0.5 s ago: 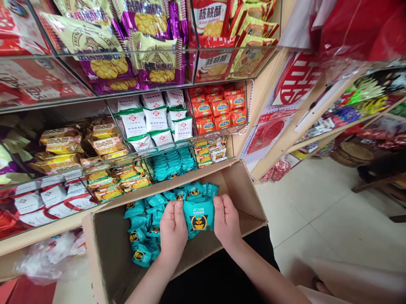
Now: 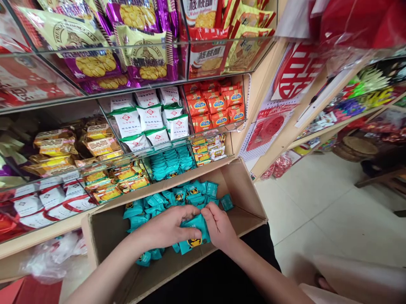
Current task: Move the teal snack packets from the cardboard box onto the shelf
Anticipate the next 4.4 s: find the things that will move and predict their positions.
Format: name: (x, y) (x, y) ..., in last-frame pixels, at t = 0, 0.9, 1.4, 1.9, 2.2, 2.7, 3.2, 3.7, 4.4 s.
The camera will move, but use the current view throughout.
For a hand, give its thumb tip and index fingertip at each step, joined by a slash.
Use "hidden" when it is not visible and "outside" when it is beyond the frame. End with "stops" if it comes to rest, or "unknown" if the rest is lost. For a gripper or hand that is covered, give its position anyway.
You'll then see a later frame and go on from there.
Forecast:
teal snack packet: (226, 202) (226, 202) (226, 202) (218, 205) (212, 207) (199, 211) (197, 216) (195, 218) (196, 239)
left hand: (199, 231)/(203, 218) (170, 150)/(165, 150) (176, 148)/(171, 148) (184, 161)/(178, 157) (176, 218)/(184, 208) (189, 208)/(195, 211) (184, 209)/(189, 210) (178, 207)/(183, 214) (198, 241)/(199, 209)
right hand: (204, 210)/(208, 221) (218, 212)/(221, 222) (215, 215)/(217, 221) (223, 197)/(220, 194) (219, 199)/(220, 197) (205, 215)/(206, 197) (206, 199)/(207, 210) (206, 201)/(206, 212) (190, 224)/(194, 231)

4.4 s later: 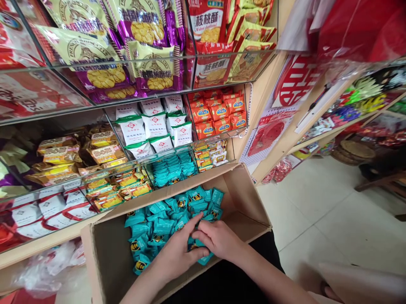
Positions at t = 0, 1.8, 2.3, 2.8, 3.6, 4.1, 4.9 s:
teal snack packet: (215, 212) (215, 212) (215, 212) (215, 212) (197, 221) (201, 222) (197, 233)
right hand: (197, 233)/(200, 240) (223, 228)/(222, 231) (224, 224)/(223, 227) (220, 215)/(220, 211) (206, 225)/(208, 220) (217, 206)/(215, 216) (211, 218)/(212, 227)

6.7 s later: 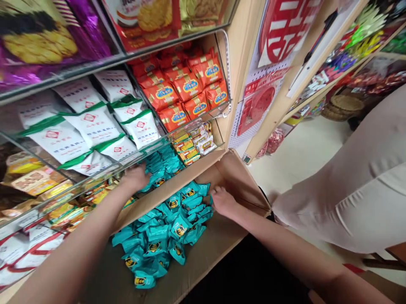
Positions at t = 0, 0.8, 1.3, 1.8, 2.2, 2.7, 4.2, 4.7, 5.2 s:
teal snack packet: hidden (189, 246) (188, 245) (186, 253) (189, 274) (179, 248) hidden hidden hidden
left hand: (153, 175)/(150, 167) (171, 239)/(187, 235) (176, 243)/(175, 238) (161, 249)/(167, 258) (189, 275)/(188, 247) (173, 255)/(162, 231) unknown
right hand: (214, 204)/(212, 197) (195, 245)/(186, 242) (196, 225)/(198, 236) (198, 226)/(200, 241) (187, 246)/(201, 253) (190, 265)/(190, 256) (214, 236)/(216, 236) (213, 235)/(215, 235) (206, 209)/(204, 197)

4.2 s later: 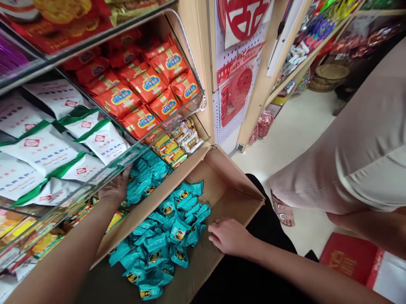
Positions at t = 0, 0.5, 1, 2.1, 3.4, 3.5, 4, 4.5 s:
teal snack packet: hidden hidden hidden (176, 255) (182, 262) (180, 266) (164, 282) outside
right hand: (211, 237)/(214, 236) (210, 236)/(213, 235) (201, 210)/(197, 198) (177, 239)/(183, 236) (187, 226)/(183, 237) (185, 227)/(180, 239) outside/(187, 293) (164, 276)/(163, 258)

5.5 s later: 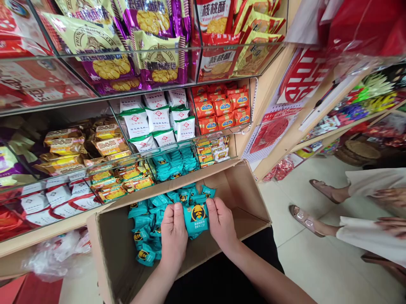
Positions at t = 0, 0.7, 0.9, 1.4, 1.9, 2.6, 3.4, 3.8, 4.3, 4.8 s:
teal snack packet: (197, 218) (199, 208) (176, 188) hidden hidden hidden hidden hidden hidden hidden
teal snack packet: hidden hidden hidden hidden (214, 187) (211, 187) (200, 222) (192, 220) (198, 218) (201, 212)
left hand: (180, 205)/(182, 216) (203, 219)/(201, 214) (185, 199)/(180, 194) (161, 163)/(162, 162) (167, 160)/(172, 160) (171, 164)/(171, 157) (200, 203)/(200, 203) (187, 199)/(183, 200) (197, 213)/(191, 209) (187, 200)/(187, 210)
right hand: (209, 202)/(210, 215) (215, 202)/(212, 211) (213, 209)/(212, 219) (216, 216)/(219, 227) (216, 214)/(219, 224) (209, 205)/(207, 197) (203, 204)/(205, 209) (198, 225)/(202, 222) (205, 208)/(206, 212) (211, 192)/(213, 204)

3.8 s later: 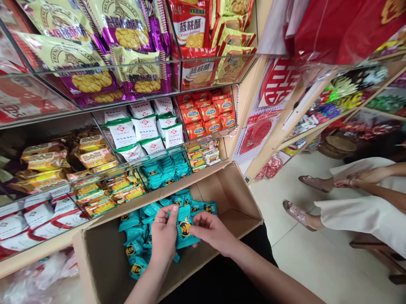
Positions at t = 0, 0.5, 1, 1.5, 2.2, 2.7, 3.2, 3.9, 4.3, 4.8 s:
teal snack packet: (185, 227) (191, 225) (194, 218) (188, 223) (170, 206) (153, 179) (152, 177) stops
left hand: (179, 207)/(176, 208) (190, 219)/(184, 216) (179, 207)/(180, 217) (170, 208)/(176, 215) (137, 211)/(137, 217) (107, 208)/(108, 214) (104, 211)/(108, 218) (105, 210)/(107, 215) (106, 209)/(107, 215) (174, 217)/(174, 215)
right hand: (190, 231)/(195, 229) (198, 214)/(199, 218) (203, 197)/(205, 209) (201, 201)/(205, 212) (176, 209)/(176, 197) (156, 176)/(155, 170) unknown

